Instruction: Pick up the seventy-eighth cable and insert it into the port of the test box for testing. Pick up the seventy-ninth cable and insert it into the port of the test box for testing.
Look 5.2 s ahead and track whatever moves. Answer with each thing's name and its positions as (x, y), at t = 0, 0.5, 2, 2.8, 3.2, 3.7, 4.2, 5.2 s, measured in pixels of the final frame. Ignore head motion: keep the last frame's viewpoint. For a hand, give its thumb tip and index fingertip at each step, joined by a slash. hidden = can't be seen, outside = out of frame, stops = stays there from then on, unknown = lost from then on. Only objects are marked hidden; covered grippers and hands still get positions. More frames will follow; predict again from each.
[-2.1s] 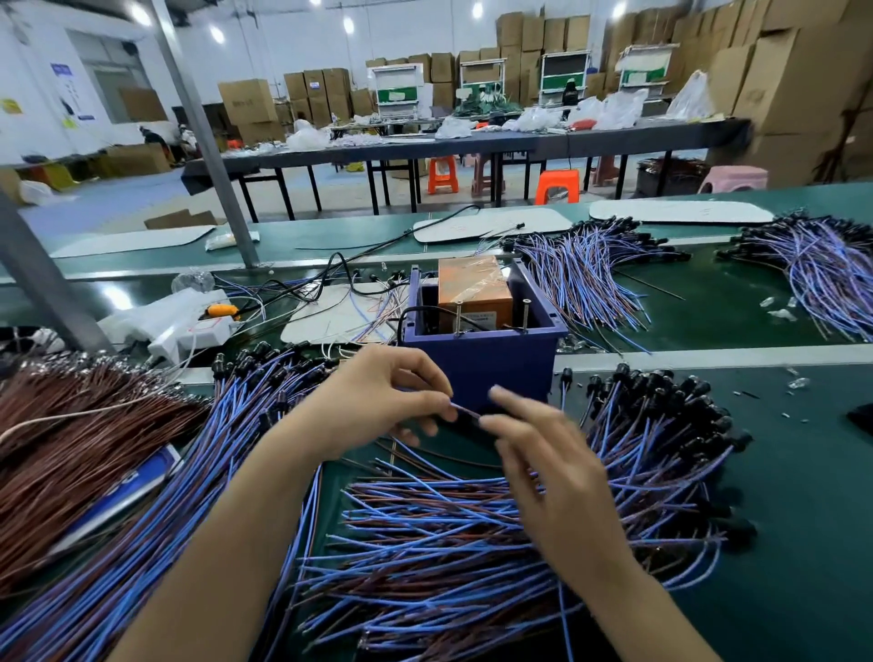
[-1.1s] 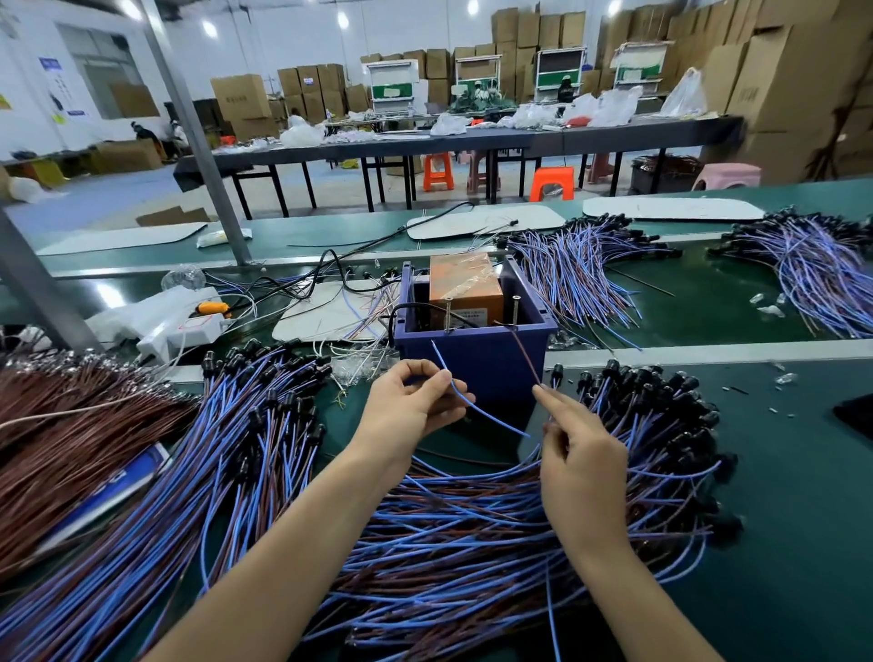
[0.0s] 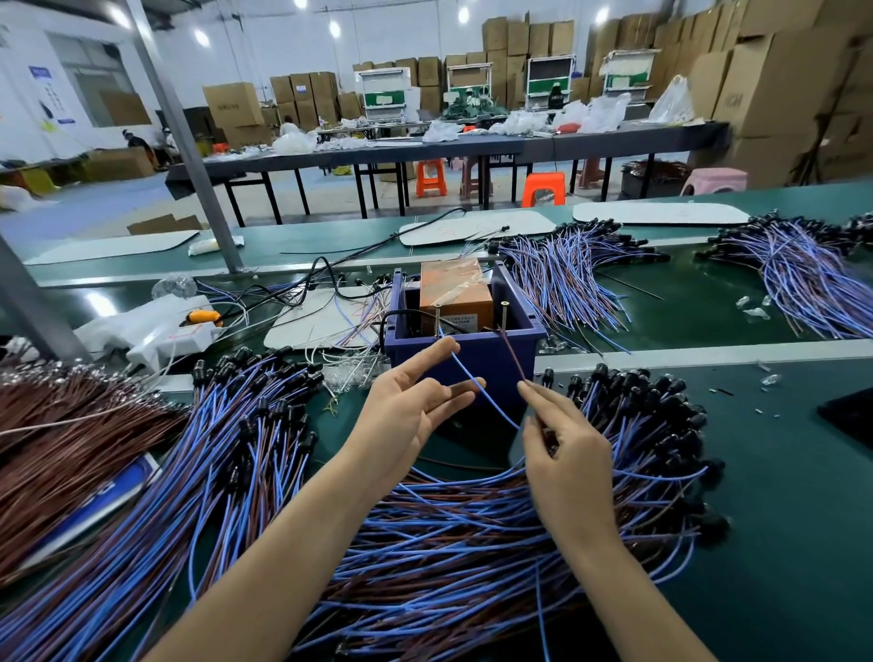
blue and brown cable with black socket: (540, 441) (541, 441) (519, 386) hidden hidden hidden hidden hidden
blue and brown cable with black socket: hidden hidden hidden hidden (285, 515) (397, 482) (522, 447) (495, 463)
left hand: (449, 390)/(461, 345) (446, 390)/(455, 344) (343, 304)/(358, 301) (329, 432)/(331, 419) (314, 436)/(333, 421) (487, 399)/(500, 366) (418, 436)/(439, 441) (428, 355)/(425, 345)
right hand: (528, 415)/(520, 378) (529, 414)/(528, 375) (550, 408)/(545, 375) (591, 431)/(562, 429) (533, 447)/(510, 437) (458, 451)/(443, 434) (608, 414)/(610, 381) (466, 452)/(447, 400)

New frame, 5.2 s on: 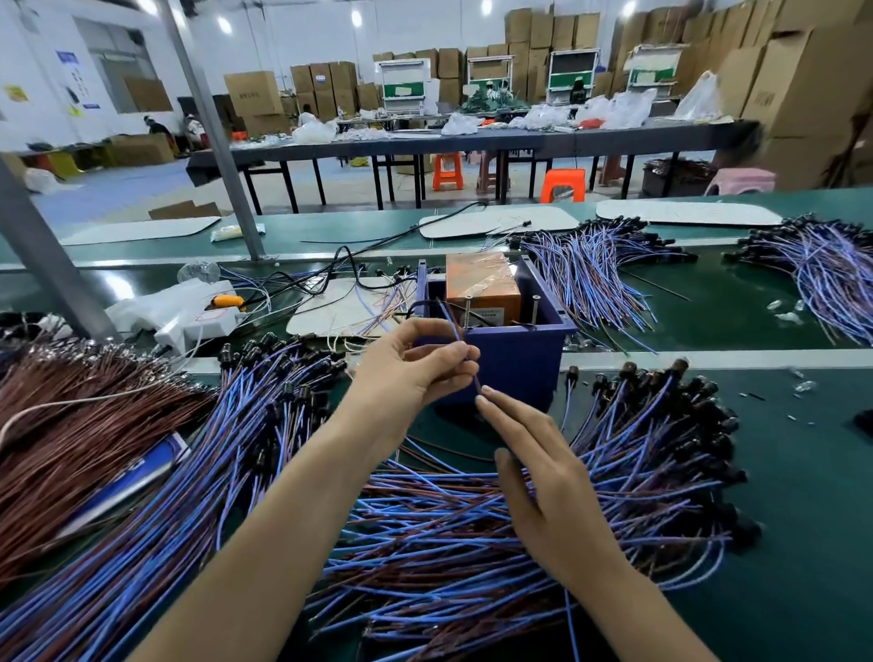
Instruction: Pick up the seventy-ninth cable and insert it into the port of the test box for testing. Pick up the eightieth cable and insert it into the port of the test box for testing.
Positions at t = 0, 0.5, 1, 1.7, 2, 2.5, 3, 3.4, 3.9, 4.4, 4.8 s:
blue and brown cable with black socket: (525, 457) (541, 466) (536, 472) (534, 473) (531, 473) hidden hidden hidden hidden hidden hidden
blue and brown cable with black socket: hidden hidden hidden hidden hidden hidden hidden hidden (308, 544) (314, 509) (367, 488)
left hand: (460, 346)/(457, 336) (469, 357)/(480, 353) (482, 369)/(494, 358) (486, 371)/(498, 356) (481, 364)/(501, 362) (332, 433)/(326, 410) (341, 454)/(346, 439) (438, 423)/(441, 413) (355, 462)/(367, 442) (394, 415)/(405, 396) (490, 406)/(505, 385)
right hand: (495, 445)/(477, 392) (554, 421)/(549, 378) (538, 434)/(530, 392) (536, 437)/(526, 389) (528, 439)/(517, 392) (486, 492)/(455, 507) (486, 487)/(454, 492) (450, 486)/(424, 450) (456, 482)/(430, 457) (451, 485)/(424, 487) (466, 458)/(427, 446)

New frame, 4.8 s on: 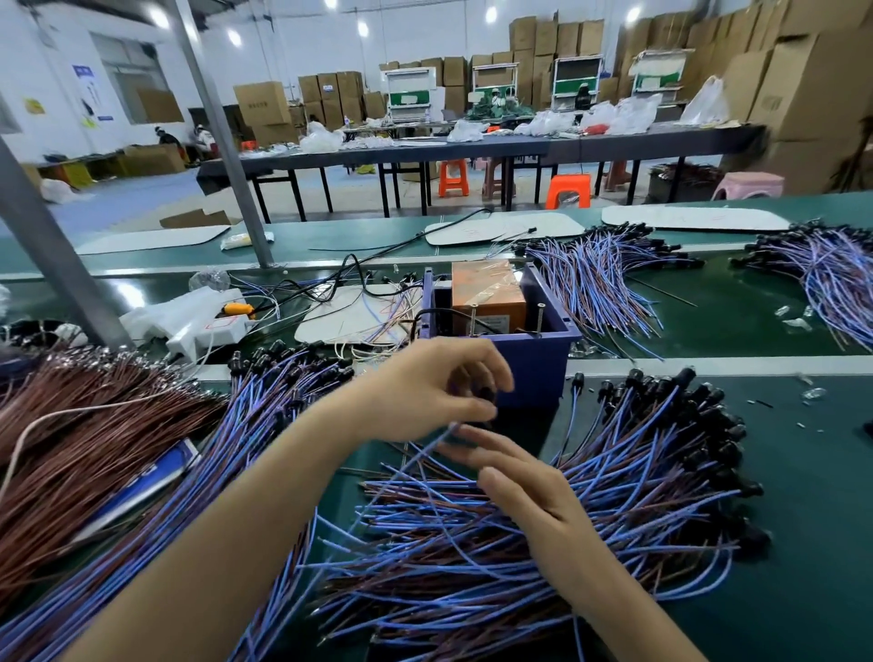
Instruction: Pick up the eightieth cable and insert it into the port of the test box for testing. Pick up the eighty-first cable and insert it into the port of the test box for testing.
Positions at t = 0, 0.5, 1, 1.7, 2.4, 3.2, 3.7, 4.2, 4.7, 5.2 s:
blue and brown cable with black socket: (375, 494) (513, 424) (516, 439) (521, 486) (535, 492) (543, 472) stops
left hand: (496, 413)/(510, 393) (479, 433)/(503, 435) (380, 377)/(378, 382) (509, 358)/(513, 347) (503, 371)/(510, 363) (481, 372)/(483, 356) (482, 370)/(486, 360) (483, 372)/(489, 363) (488, 375)/(493, 365) (491, 373)/(499, 363)
right hand: (473, 465)/(434, 453) (609, 404)/(610, 387) (648, 428)/(641, 387) (514, 438)/(507, 388) (526, 428)/(520, 383) (553, 423)/(545, 382) (543, 420)/(536, 372) (543, 414)/(533, 374) (536, 407)/(524, 367) (534, 404)/(520, 366)

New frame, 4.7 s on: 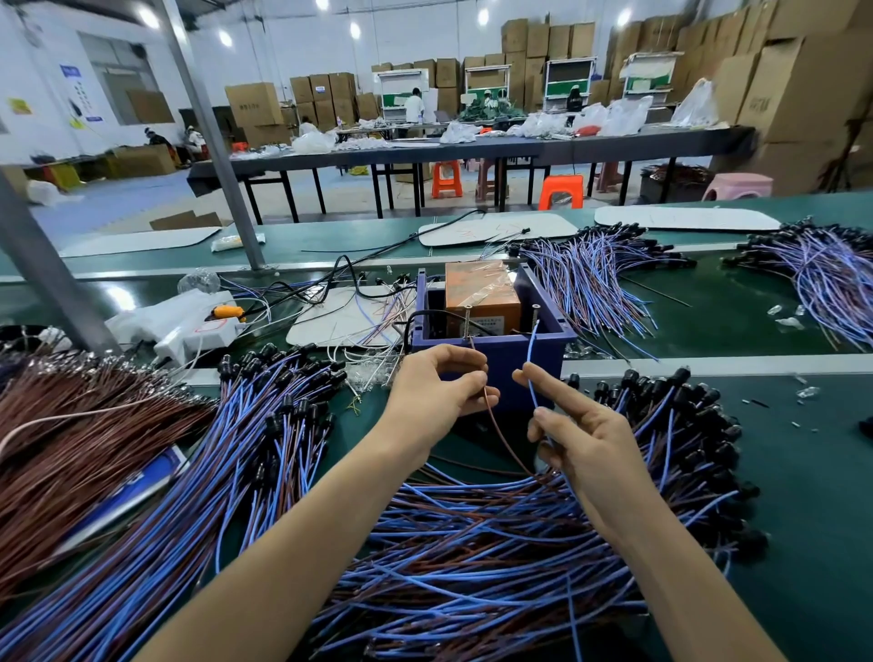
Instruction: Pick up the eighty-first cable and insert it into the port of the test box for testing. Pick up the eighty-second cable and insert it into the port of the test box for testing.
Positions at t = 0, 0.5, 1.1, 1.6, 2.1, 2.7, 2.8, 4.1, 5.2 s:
blue and brown cable with black socket: hidden hidden hidden (253, 534) (423, 511) (556, 479) (551, 484) (567, 485) hidden
left hand: (482, 377)/(488, 368) (485, 376)/(493, 366) (317, 439)/(319, 434) (283, 448)/(306, 426) (470, 461)/(476, 450) (413, 459)/(415, 468) (443, 445)/(441, 451) (478, 357)/(486, 362) (347, 392)/(346, 362)
right hand: (531, 410)/(519, 369) (529, 407)/(515, 369) (483, 543)/(443, 479) (490, 521)/(458, 510) (508, 396)/(482, 404) (685, 406)/(699, 390) (637, 391)/(650, 377) (530, 366)/(520, 376) (465, 463)/(456, 480)

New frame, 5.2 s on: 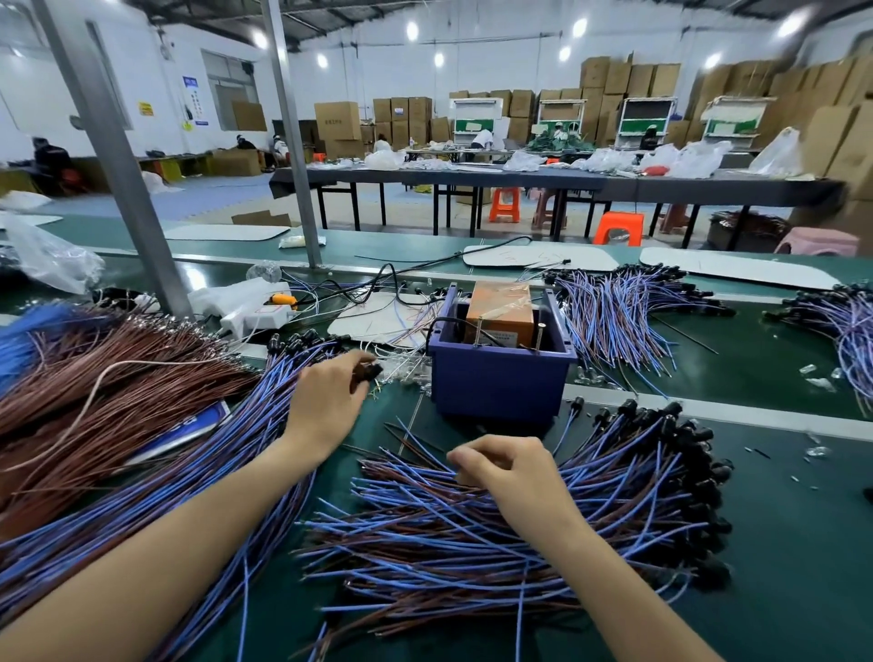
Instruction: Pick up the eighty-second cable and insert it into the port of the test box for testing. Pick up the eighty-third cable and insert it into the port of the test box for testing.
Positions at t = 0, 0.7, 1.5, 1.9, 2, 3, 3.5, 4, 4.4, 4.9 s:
blue and brown cable with black socket: (286, 444) (528, 442) (537, 467) (542, 469) (541, 469) hidden hidden hidden hidden hidden
blue and brown cable with black socket: hidden hidden hidden hidden hidden (318, 477) (451, 445) (574, 435) (579, 443) (543, 489)
left hand: (368, 376)/(372, 351) (393, 444)/(400, 449) (489, 353)/(492, 357) (484, 352)/(491, 359) (481, 353)/(487, 359) (408, 393)/(405, 378) (465, 451)/(468, 442) (426, 467)/(424, 471) (448, 407)/(449, 410) (480, 369)/(484, 371)
right hand: (454, 447)/(444, 460) (663, 365)/(649, 380) (533, 370)/(520, 386) (541, 371)/(528, 381) (545, 370)/(530, 380) (453, 408)/(438, 423) (565, 387)/(544, 395) (733, 376)/(746, 367) (521, 394)/(534, 362) (506, 382)/(490, 385)

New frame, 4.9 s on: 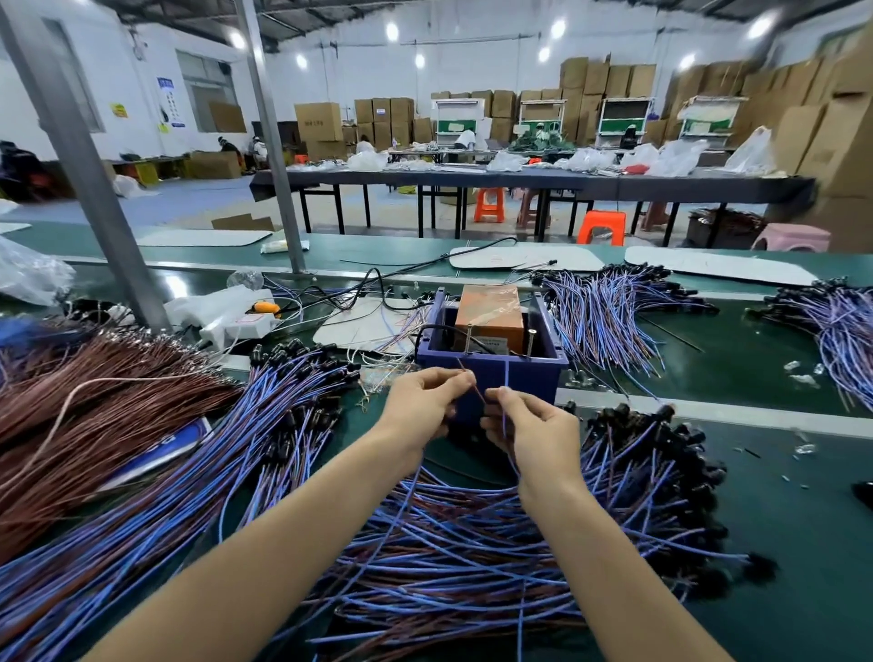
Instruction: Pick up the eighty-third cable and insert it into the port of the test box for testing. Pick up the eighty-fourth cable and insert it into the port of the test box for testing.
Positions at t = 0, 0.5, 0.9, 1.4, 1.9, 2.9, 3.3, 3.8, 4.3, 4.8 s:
blue and brown cable with black socket: hidden hidden hidden hidden hidden (409, 527) (504, 446) (545, 473) (536, 483) (543, 483)
left hand: (471, 378)/(475, 380) (475, 366)/(480, 373) (468, 364)/(475, 371) (465, 363)/(472, 369) (462, 364)/(467, 370) (453, 433)/(500, 332) (427, 473)/(450, 470) (450, 418)/(452, 422) (480, 381)/(461, 355) (492, 369)/(499, 367)
right hand: (498, 391)/(482, 394) (521, 382)/(505, 386) (523, 376)/(506, 380) (522, 380)/(505, 383) (522, 381)/(503, 385) (456, 425)/(442, 433) (639, 383)/(636, 383) (474, 414)/(469, 416) (500, 387)/(491, 405) (531, 383)/(520, 402)

